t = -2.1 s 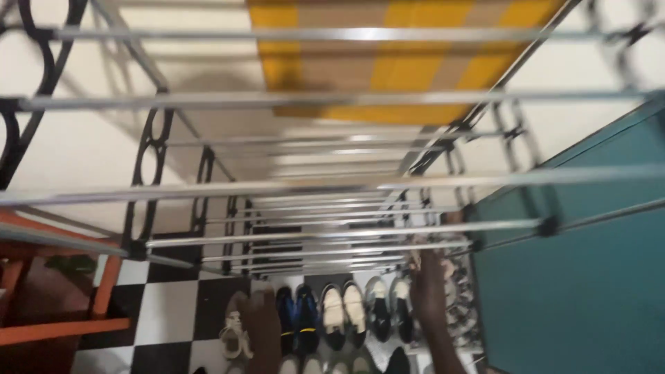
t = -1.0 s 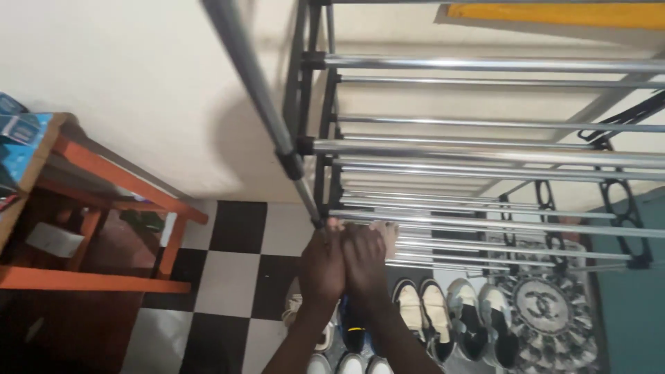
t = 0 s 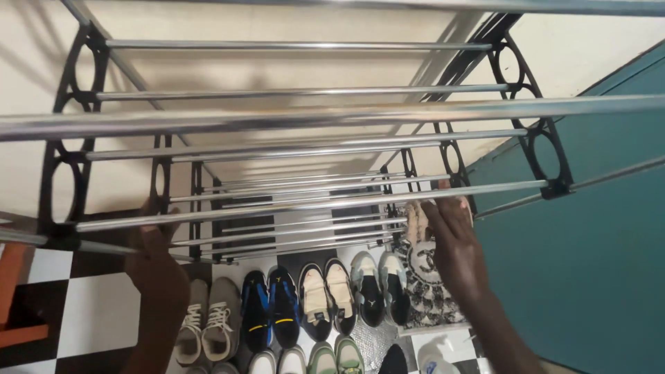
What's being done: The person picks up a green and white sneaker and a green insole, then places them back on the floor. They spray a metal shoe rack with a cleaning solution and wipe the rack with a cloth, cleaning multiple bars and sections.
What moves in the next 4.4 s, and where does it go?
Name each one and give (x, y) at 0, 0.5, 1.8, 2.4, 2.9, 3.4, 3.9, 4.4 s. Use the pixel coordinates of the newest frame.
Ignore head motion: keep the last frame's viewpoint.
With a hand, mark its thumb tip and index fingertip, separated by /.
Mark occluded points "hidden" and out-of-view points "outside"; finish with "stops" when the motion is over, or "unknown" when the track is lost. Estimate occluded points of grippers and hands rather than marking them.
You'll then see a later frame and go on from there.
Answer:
beige cleaning cloth: (431, 216) (482, 192) (188, 211) (376, 193) (388, 157) (227, 179) (197, 173) (400, 153)
left hand: (147, 226)/(153, 204) (143, 226)/(152, 206) (162, 234)/(181, 233) (163, 231)/(184, 254) (141, 233)/(154, 219) (161, 242)/(183, 248) (168, 234)/(184, 237) (153, 236)/(157, 213)
right hand: (444, 236)/(423, 205) (483, 199)/(483, 180) (182, 205)/(193, 201) (392, 193)/(376, 176) (396, 149)/(395, 134) (227, 180)/(231, 175) (199, 168)/(203, 158) (407, 141)/(397, 136)

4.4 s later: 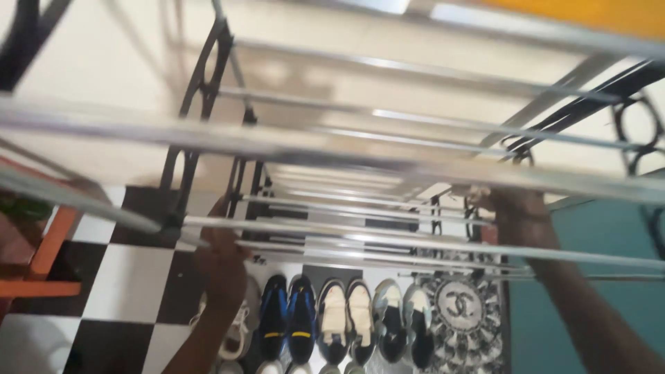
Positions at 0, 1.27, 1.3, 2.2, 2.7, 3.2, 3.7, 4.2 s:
beige cleaning cloth: (480, 195) (257, 157) (261, 163) (270, 177) (455, 198) (522, 203) (375, 226) (277, 202)
left hand: (221, 225)/(226, 202) (242, 241)/(252, 252) (242, 241)/(251, 251) (232, 232)/(238, 211) (227, 231)/(232, 206) (223, 227)/(232, 208) (233, 229)/(243, 219) (235, 231)/(240, 210)
right hand: (492, 184)/(480, 177) (259, 175)/(258, 141) (266, 176)/(263, 147) (271, 192)/(268, 181) (449, 204)/(450, 194) (501, 209)/(508, 187) (384, 232)/(376, 205) (299, 209)/(297, 186)

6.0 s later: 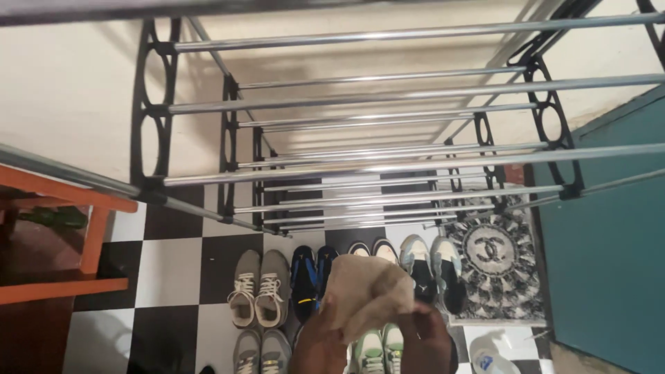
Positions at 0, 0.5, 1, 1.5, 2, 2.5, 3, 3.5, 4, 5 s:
beige cleaning cloth: (369, 293) (381, 304) (331, 284) (443, 257) (451, 232) (445, 234) (330, 237) (407, 228) (436, 223) (420, 224)
right hand: (396, 315)/(403, 308) (399, 321)/(399, 311) (347, 324)/(338, 309) (456, 258)/(439, 243) (450, 251)/(446, 225) (437, 242)/(439, 225) (275, 251)/(286, 243) (389, 232)/(393, 228) (439, 219)/(439, 219) (425, 232)/(417, 213)

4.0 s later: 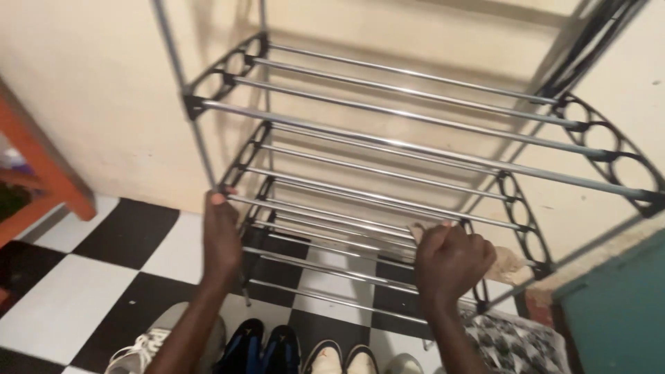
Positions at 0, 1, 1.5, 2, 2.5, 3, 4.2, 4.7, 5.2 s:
beige cleaning cloth: (436, 237) (414, 235) (513, 218) (449, 206) (257, 168) (253, 161) (482, 180) (376, 169) (287, 150)
left hand: (214, 194)/(236, 193) (216, 192)/(237, 182) (233, 169)/(220, 155) (241, 180)/(245, 190) (244, 179)/(253, 174) (240, 176)/(250, 178) (239, 183)/(246, 174) (246, 178)/(251, 169) (247, 175)/(250, 162)
right hand: (442, 224)/(440, 237) (420, 250)/(411, 218) (545, 201)/(538, 186) (450, 216)/(446, 196) (257, 167)/(259, 160) (252, 156)/(259, 161) (485, 180)/(479, 173) (377, 174)/(377, 157) (273, 140)/(283, 137)

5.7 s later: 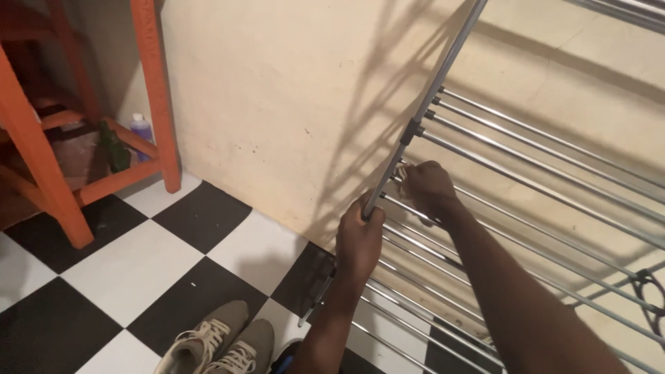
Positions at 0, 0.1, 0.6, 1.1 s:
beige cleaning cloth: (408, 185) (415, 181) (413, 170) (424, 176)
left hand: (377, 209)/(377, 192) (379, 209)/(377, 191) (383, 208)/(381, 188) (381, 211)/(385, 214)
right hand: (403, 172)/(405, 183) (412, 175)/(410, 169) (408, 166)/(406, 159) (426, 173)/(431, 159)

